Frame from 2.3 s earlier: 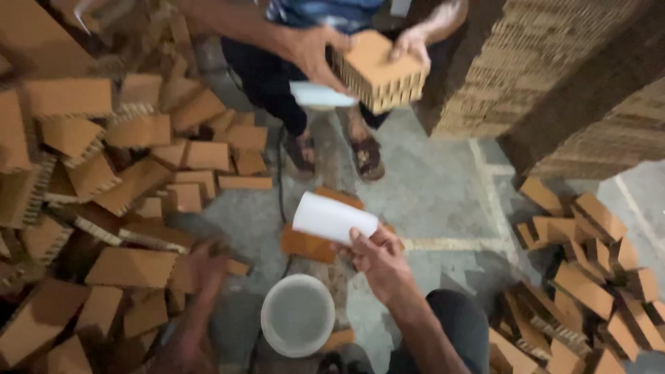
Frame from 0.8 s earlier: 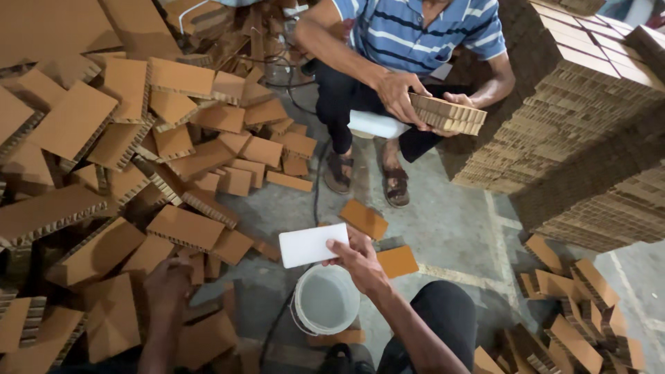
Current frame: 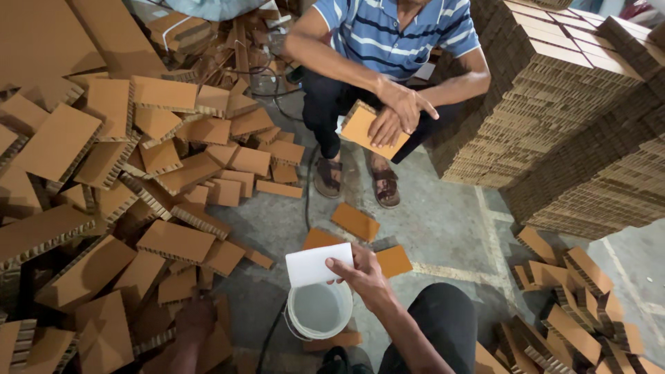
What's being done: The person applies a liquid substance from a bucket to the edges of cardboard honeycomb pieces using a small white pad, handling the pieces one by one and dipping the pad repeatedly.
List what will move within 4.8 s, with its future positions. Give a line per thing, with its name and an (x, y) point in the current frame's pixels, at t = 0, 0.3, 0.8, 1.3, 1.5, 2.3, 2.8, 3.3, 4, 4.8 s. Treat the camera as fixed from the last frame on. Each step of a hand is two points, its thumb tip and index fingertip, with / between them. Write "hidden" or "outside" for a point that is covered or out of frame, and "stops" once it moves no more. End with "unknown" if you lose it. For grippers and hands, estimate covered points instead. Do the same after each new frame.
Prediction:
left hand: (213, 308)/(207, 299) (211, 322)/(212, 309) (206, 342)/(207, 318) (208, 313)/(202, 310) (206, 307)/(198, 303) (191, 279)/(173, 275) (191, 274)/(176, 275) (187, 261)/(172, 236) (214, 298)/(211, 286) (121, 283)/(102, 275)

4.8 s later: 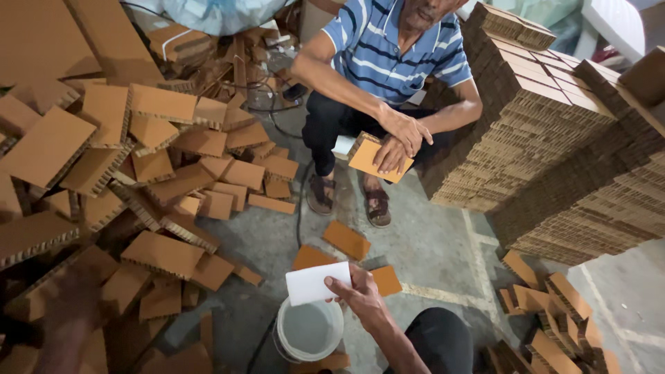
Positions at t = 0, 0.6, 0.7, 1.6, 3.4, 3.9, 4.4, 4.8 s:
white foam pad: (317, 283) (317, 283) (318, 284) (318, 282) hidden hidden hidden (326, 302)
rectangular honeycomb cardboard piece: hidden hidden hidden hidden (229, 266) (234, 260) (250, 255) (235, 275)
left hand: (99, 290)/(78, 281) (117, 299)/(90, 294) (117, 299)/(89, 294) (132, 302)/(93, 300) (209, 287)/(186, 249) (223, 279)/(186, 240) (241, 268)/(208, 228) (232, 296)/(201, 251)

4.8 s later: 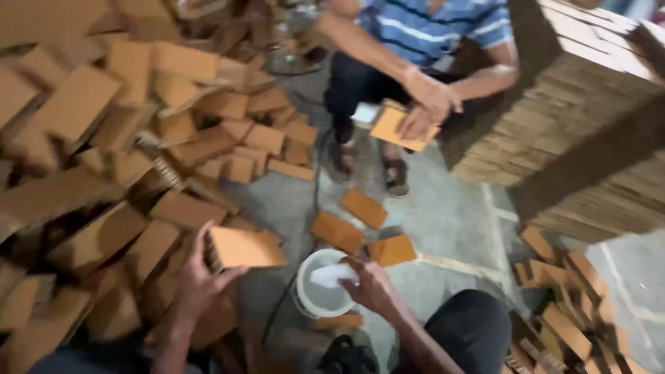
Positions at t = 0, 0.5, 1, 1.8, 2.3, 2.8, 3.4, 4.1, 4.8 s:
white foam pad: (334, 275) (335, 273) (319, 291) (323, 293) (317, 289) (319, 292) (329, 287) (331, 286) (341, 275)
rectangular honeycomb cardboard piece: (245, 248) (235, 258) (244, 262) (242, 260) (243, 264) (240, 262) (243, 259) (245, 262) (266, 269)
left hand: (244, 268)/(213, 226) (230, 284)/(199, 235) (238, 283)/(215, 233) (235, 283)/(209, 235) (236, 283)/(212, 240) (235, 284)/(210, 239) (235, 280)/(209, 236) (236, 281)/(212, 234) (248, 295)/(238, 239)
right hand: (342, 285)/(343, 266) (344, 281)/(347, 265) (327, 293)/(320, 282) (332, 299)/(328, 284) (326, 296)/(320, 281) (329, 299)/(323, 286) (338, 296)/(334, 281) (342, 293)/(339, 277) (350, 279)/(351, 263)

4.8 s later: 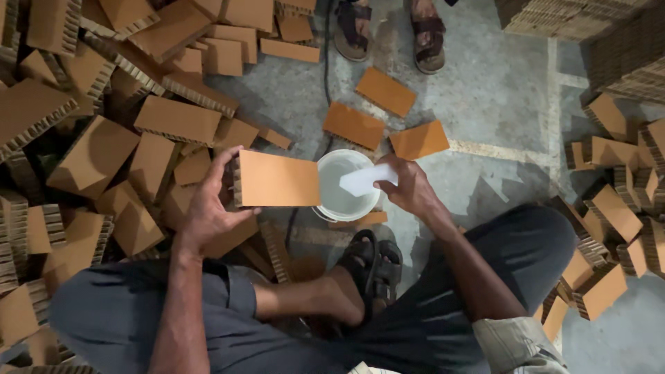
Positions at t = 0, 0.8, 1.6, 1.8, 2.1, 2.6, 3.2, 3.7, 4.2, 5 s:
white foam pad: (367, 180) (354, 176) (330, 161) (327, 162) (334, 172) (350, 169) (327, 170) (330, 167) (322, 200) (324, 200)
rectangular honeycomb cardboard piece: (277, 180) (295, 188) (300, 190) (301, 192) (299, 189) stops
left hand: (260, 208)/(239, 145) (281, 214)/(269, 152) (291, 215)/(276, 153) (292, 216)/(278, 154) (293, 215)/(275, 154) (282, 209)/(266, 150) (291, 209)/(275, 149) (296, 208)/(275, 145) (291, 211)/(275, 157) (292, 216)/(275, 166)
right hand: (376, 184)/(378, 167) (365, 183)/(372, 162) (338, 168)/(354, 146) (337, 171)/(353, 146) (346, 182)/(347, 162) (356, 181)/(358, 160) (333, 178)/(340, 154) (334, 177)/(345, 153) (338, 213)/(362, 191) (333, 212)/(333, 185)

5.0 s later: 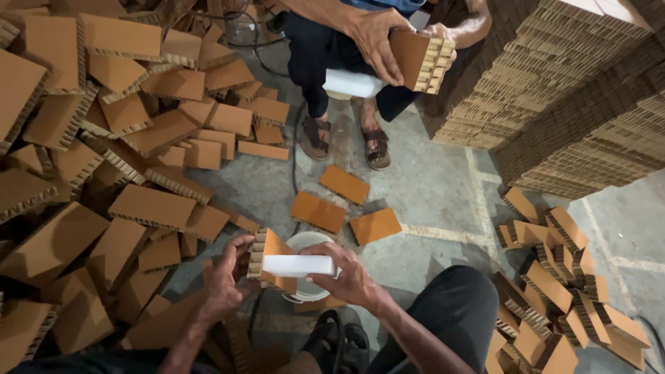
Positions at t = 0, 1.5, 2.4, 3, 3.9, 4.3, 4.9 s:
white foam pad: (298, 266) (300, 257) (313, 212) (303, 234) (312, 249) (299, 241) (307, 260)
rectangular honeycomb cardboard piece: (274, 256) (275, 243) (279, 246) (278, 249) (273, 245) (272, 247) (269, 239)
left hand: (269, 285)/(254, 238) (270, 270)/(253, 230) (270, 269)/(256, 230) (267, 268)/(252, 225) (263, 268)/(246, 226) (265, 267)/(248, 226) (260, 263)/(245, 227)
right hand: (307, 277)/(306, 251) (308, 267)/(306, 242) (315, 225)/(324, 203) (304, 244)/(309, 221) (319, 255)/(317, 235) (304, 247)/(307, 227) (316, 267)/(310, 246)

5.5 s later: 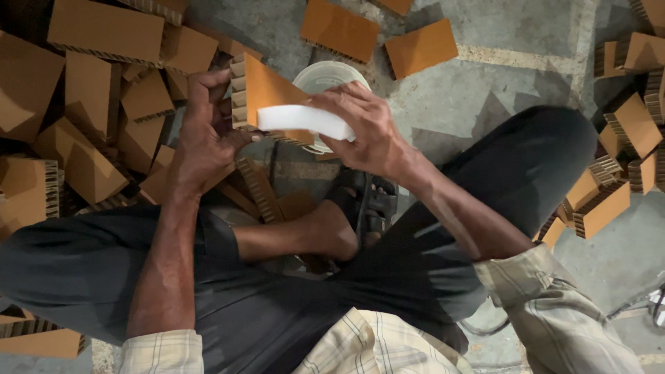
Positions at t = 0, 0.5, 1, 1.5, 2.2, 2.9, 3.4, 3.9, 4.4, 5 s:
white foam pad: (304, 121) (295, 65) (286, 103) (327, 120) (338, 110) (330, 127) (347, 130) (360, 108) (315, 105) (315, 123)
rectangular honeycomb cardboard piece: (270, 97) (275, 108) (269, 115) (265, 102) (264, 105) (274, 123) (263, 118) (257, 107) (257, 100) (255, 99)
left hand: (264, 133)/(233, 76) (264, 138)/(235, 80) (255, 140)/(233, 82) (248, 132)/(222, 73) (249, 134)/(221, 78) (255, 145)/(231, 89) (242, 145)/(218, 86) (234, 133)/(209, 65) (246, 130)/(212, 61) (246, 128)/(208, 62)
right hand: (314, 130)/(311, 104) (304, 79)/(312, 48) (310, 109)/(296, 83) (352, 126)/(331, 105) (345, 116)/(341, 96) (349, 134)/(336, 120) (357, 136)/(349, 118) (364, 112)/(367, 88) (317, 112)/(319, 85) (322, 130)/(323, 108)

